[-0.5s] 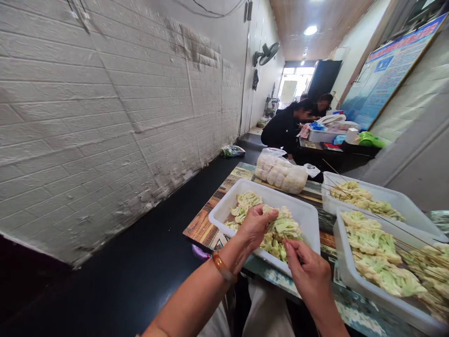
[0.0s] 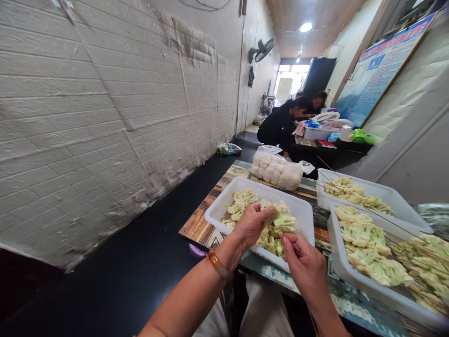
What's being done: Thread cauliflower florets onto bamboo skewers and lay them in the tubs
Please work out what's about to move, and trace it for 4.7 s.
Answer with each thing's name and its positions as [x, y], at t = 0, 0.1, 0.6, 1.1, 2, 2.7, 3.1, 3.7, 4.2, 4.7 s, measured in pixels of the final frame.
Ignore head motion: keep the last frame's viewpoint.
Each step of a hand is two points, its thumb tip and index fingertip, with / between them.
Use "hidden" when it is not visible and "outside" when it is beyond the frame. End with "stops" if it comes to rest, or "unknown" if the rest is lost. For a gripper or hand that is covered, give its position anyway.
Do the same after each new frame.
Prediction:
bamboo skewer with cauliflower florets: [283, 224] [283, 222] [286, 220] [291, 222] [288, 223] [288, 223] [288, 221] [287, 221] [284, 218] [300, 214]
left hand: [278, 208]/[275, 209] [280, 211]/[275, 202] [286, 214]/[277, 203] [290, 219]/[282, 208] [286, 213]/[276, 203] [285, 212]/[273, 199] [280, 202]/[275, 209] [280, 208]/[275, 213] [258, 194]/[262, 198] [263, 204]/[265, 204]
right hand: [285, 237]/[280, 240] [286, 237]/[281, 239] [286, 234]/[281, 236] [291, 236]/[284, 237] [290, 237]/[283, 238] [290, 238]/[283, 239] [290, 238]/[283, 239] [290, 239]/[283, 240] [290, 236]/[284, 235] [300, 234]/[295, 231]

